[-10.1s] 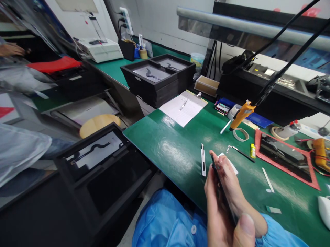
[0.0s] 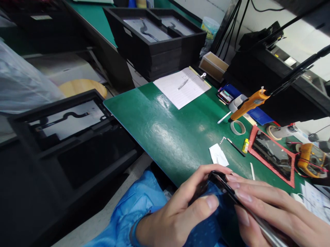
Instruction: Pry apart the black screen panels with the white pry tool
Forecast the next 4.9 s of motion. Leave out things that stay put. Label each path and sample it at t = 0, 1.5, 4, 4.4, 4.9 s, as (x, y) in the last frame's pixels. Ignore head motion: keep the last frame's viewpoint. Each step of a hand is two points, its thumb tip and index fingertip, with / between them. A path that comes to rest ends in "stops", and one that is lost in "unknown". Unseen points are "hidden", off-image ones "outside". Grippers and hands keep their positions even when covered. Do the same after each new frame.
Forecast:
black glossy screen panel: (218, 225) (216, 224) (224, 219) (223, 224) (224, 227)
white pry tool with dark blade: (255, 218) (252, 216) (272, 214) (267, 214) (267, 219)
left hand: (225, 196)/(232, 175) (224, 194)/(231, 172) (221, 195)/(230, 176) (226, 192)/(239, 173) (229, 199)/(242, 179)
right hand: (256, 222)/(239, 195) (240, 212)/(227, 192) (245, 202)/(248, 204) (249, 189)/(255, 205) (244, 197)/(250, 210)

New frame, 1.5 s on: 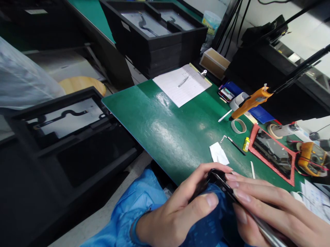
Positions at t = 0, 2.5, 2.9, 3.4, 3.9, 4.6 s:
black glossy screen panel: (217, 225) (225, 219) (224, 225) stops
white pry tool with dark blade: (254, 217) (274, 216) (269, 216) (269, 221) (267, 219) (266, 219)
left hand: (225, 195)/(232, 172) (222, 195)/(231, 175) (227, 192)/(240, 173) (231, 199)/(244, 178) (228, 197)/(240, 175) (227, 200)/(239, 176)
right hand: (242, 213)/(229, 192) (246, 202)/(250, 205) (251, 190)/(257, 207) (245, 198)/(252, 211) (244, 194)/(248, 207) (240, 194)/(246, 207)

